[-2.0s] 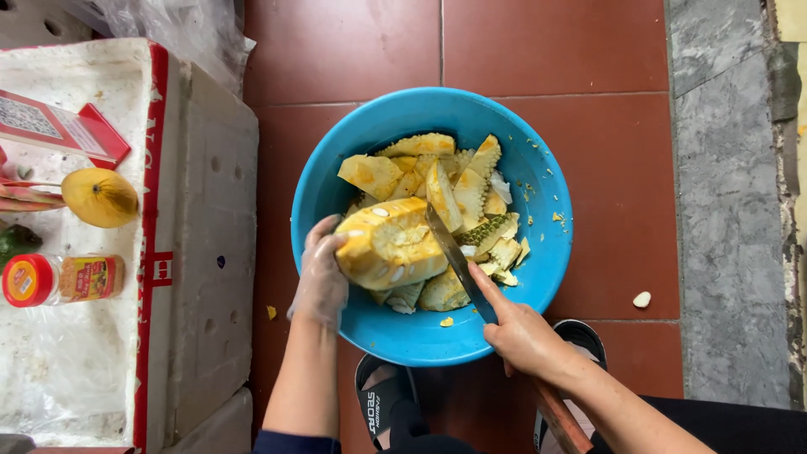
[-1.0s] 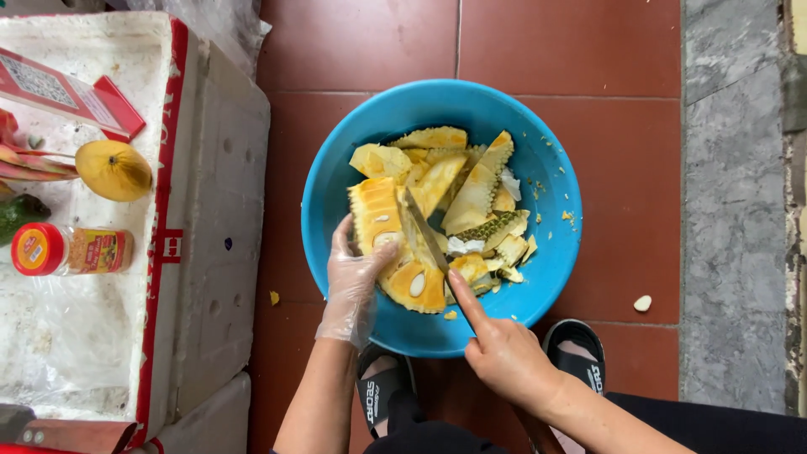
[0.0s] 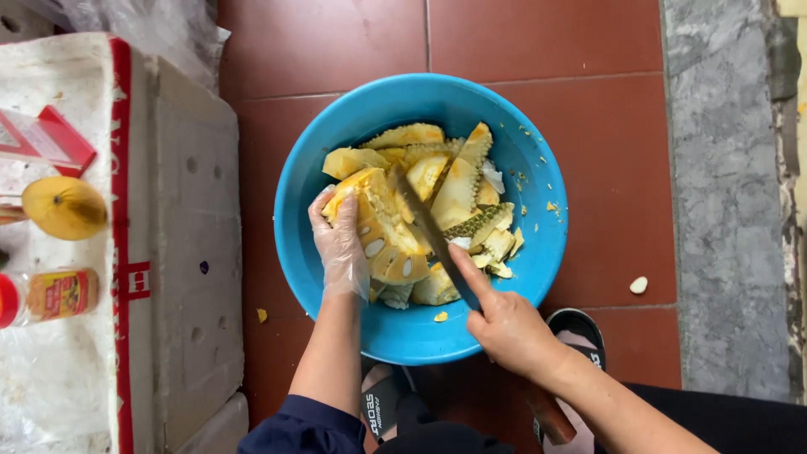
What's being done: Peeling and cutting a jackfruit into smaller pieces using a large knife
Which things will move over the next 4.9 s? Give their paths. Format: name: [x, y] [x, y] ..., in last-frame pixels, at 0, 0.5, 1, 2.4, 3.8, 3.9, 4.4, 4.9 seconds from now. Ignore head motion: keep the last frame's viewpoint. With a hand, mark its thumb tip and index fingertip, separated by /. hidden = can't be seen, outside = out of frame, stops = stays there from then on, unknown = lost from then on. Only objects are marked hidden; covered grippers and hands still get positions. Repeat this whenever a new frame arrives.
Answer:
large knife with wooden handle: [477, 303] [447, 309] [437, 286] [470, 311] [457, 304] [463, 313] [457, 304] [493, 341]
left hand: [348, 198]/[332, 192] [350, 196]/[334, 194] [353, 189]/[336, 189] [362, 177]/[342, 177] [364, 174]/[346, 175] [365, 177]/[347, 178] [359, 187]/[341, 186] [355, 178]/[340, 177]
right hand: [481, 316]/[454, 245] [457, 336]/[423, 265] [449, 308]/[418, 247] [489, 338]/[447, 279] [470, 335]/[437, 272] [484, 344]/[446, 280] [474, 331]/[429, 269] [503, 357]/[466, 286]

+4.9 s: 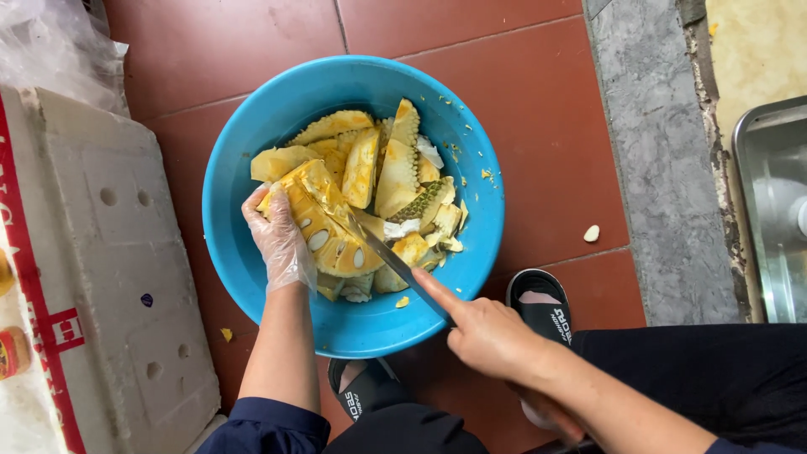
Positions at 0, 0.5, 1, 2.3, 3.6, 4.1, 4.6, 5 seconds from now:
peeled yellow jackfruit chunk: [325, 219] [328, 218] [329, 218] [330, 218] [323, 219] [291, 206] [329, 256] [341, 282]
large knife with wooden handle: [448, 318] [407, 296] [412, 297] [430, 300] [457, 298] [402, 270] [457, 316] [452, 358]
left hand: [283, 180]/[270, 181] [291, 177]/[276, 181] [292, 176]/[277, 181] [293, 183]/[278, 186] [294, 183]/[273, 178] [267, 219]/[209, 218] [274, 227]/[269, 244] [309, 273]/[299, 246]
right hand: [459, 331]/[415, 269] [415, 317]/[378, 252] [424, 314]/[382, 254] [443, 317]/[396, 257] [451, 310]/[419, 240] [398, 282]/[355, 217] [465, 340]/[437, 256] [448, 375]/[415, 292]

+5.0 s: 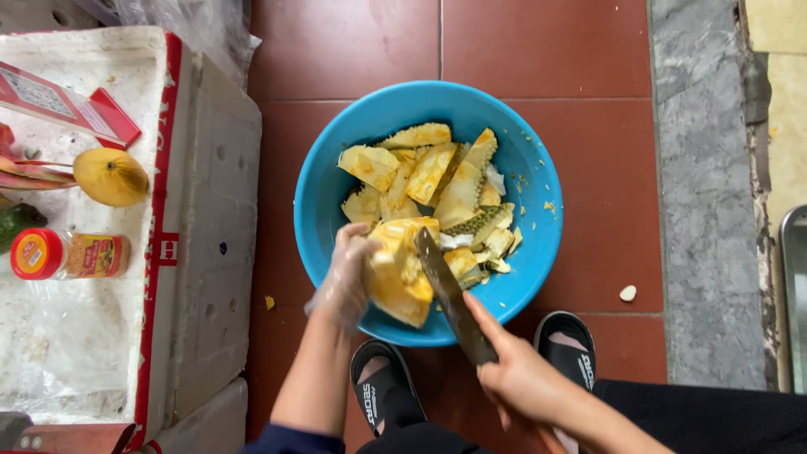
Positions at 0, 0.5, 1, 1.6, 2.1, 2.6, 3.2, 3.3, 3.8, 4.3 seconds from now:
peeled yellow jackfruit chunk: [401, 267] [386, 207] [382, 215] [381, 224] [378, 218] [380, 218] [390, 217] [389, 216] [392, 213] [389, 210]
large knife with wooden handle: [489, 359] [483, 306] [465, 272] [513, 304] [437, 280] [451, 302] [415, 289] [427, 304] [430, 287] [465, 292]
left hand: [379, 250]/[370, 228] [386, 205]/[335, 191] [366, 193]/[343, 179] [359, 205]/[339, 207] [354, 192]/[308, 182] [342, 203]/[322, 196] [347, 203]/[329, 199] [348, 203]/[329, 198] [356, 194]/[331, 190] [353, 189]/[328, 184]
right hand: [483, 373]/[465, 293] [484, 323]/[452, 256] [458, 268]/[442, 207] [515, 304]/[471, 242] [439, 281]/[407, 221] [455, 317]/[422, 254] [424, 322]/[394, 256] [436, 334]/[403, 271] [447, 312]/[409, 256] [471, 305]/[439, 236]

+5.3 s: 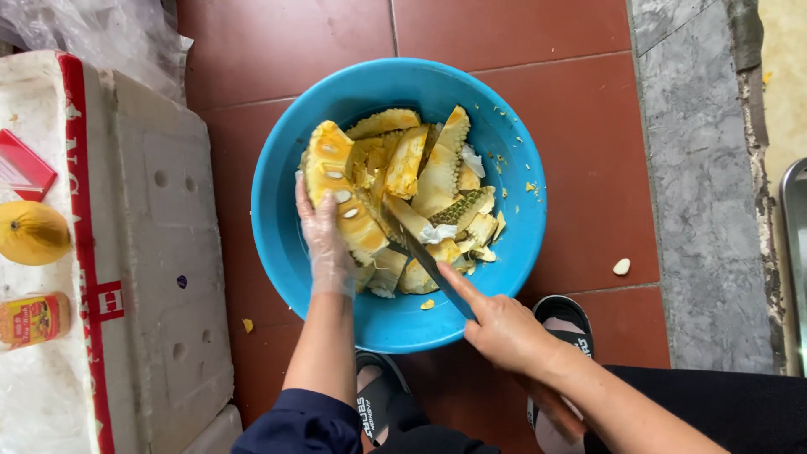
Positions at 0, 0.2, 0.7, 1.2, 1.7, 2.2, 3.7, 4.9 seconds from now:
large knife with wooden handle: [474, 315] [443, 289] [428, 295] [419, 294] [417, 293] [420, 286] [427, 270] [424, 269]
left hand: [330, 194]/[297, 177] [323, 189]/[298, 171] [312, 189]/[291, 175] [310, 180]/[289, 173] [315, 174]/[297, 169] [308, 178]/[298, 175] [310, 166]/[308, 167] [309, 166]/[311, 166]
right hand: [478, 322]/[439, 263] [450, 304]/[420, 241] [437, 313]/[404, 255] [428, 312]/[390, 257] [424, 308]/[391, 256] [426, 299]/[394, 249] [438, 289]/[400, 235] [438, 286]/[398, 240]

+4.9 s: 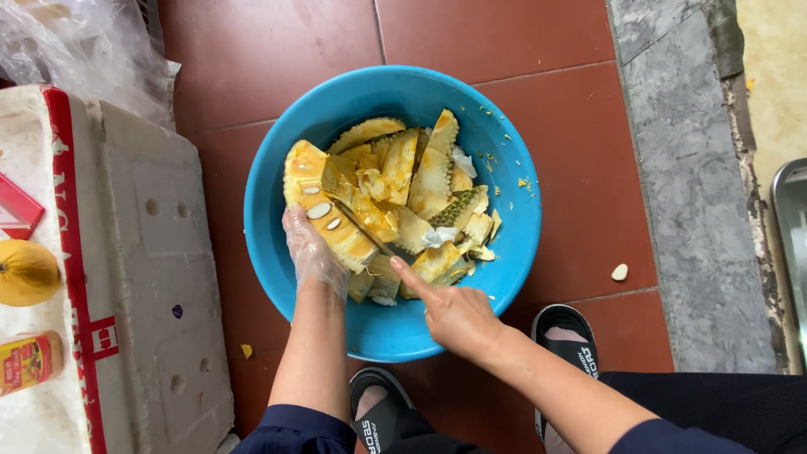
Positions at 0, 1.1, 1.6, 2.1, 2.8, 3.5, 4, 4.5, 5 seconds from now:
peeled yellow jackfruit chunk: [330, 207] [331, 208] [333, 207] [334, 205] [329, 211] [339, 230] [321, 221] [361, 251] [374, 258]
large knife with wooden handle: [422, 289] [418, 286] [431, 292] [418, 286] [442, 315] [482, 302] [446, 298] [480, 345] [491, 351]
left hand: [302, 192]/[304, 191] [300, 188]/[303, 188] [304, 188]/[307, 190] [307, 186]/[307, 188] [333, 206]/[280, 198] [329, 224]/[296, 227] [334, 229]/[265, 230] [342, 244]/[325, 234] [353, 257]/[340, 250]
right hand: [437, 306]/[395, 261] [428, 302]/[391, 252] [438, 313]/[404, 257] [431, 300]/[392, 253] [459, 335]/[412, 284] [479, 312]/[442, 252] [441, 311]/[416, 229] [483, 360]/[439, 293] [499, 367]/[449, 299]

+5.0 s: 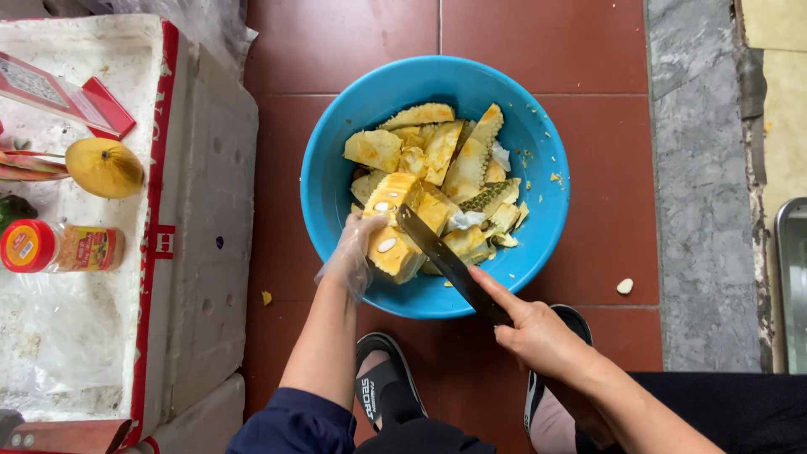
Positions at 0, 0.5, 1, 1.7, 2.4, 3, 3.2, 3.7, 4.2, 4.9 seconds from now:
large knife with wooden handle: [502, 318] [492, 307] [490, 310] [485, 298] [536, 302] [535, 296] [550, 300] [512, 316] [542, 307] [576, 243]
left hand: [387, 218]/[373, 214] [391, 207]/[362, 191] [411, 224]/[374, 212] [423, 225]/[380, 210] [417, 229]/[378, 214] [413, 230]/[375, 218] [409, 234]/[372, 222] [421, 229]/[380, 214] [416, 227]/[378, 215] [393, 211]/[339, 196]
right hand: [508, 332]/[470, 268] [496, 317]/[465, 253] [491, 310]/[470, 239] [480, 301]/[454, 252] [525, 301]/[496, 238] [526, 299]/[496, 245] [538, 294]/[507, 239] [514, 323]/[473, 271] [536, 311]/[497, 259] [574, 280]/[585, 197]

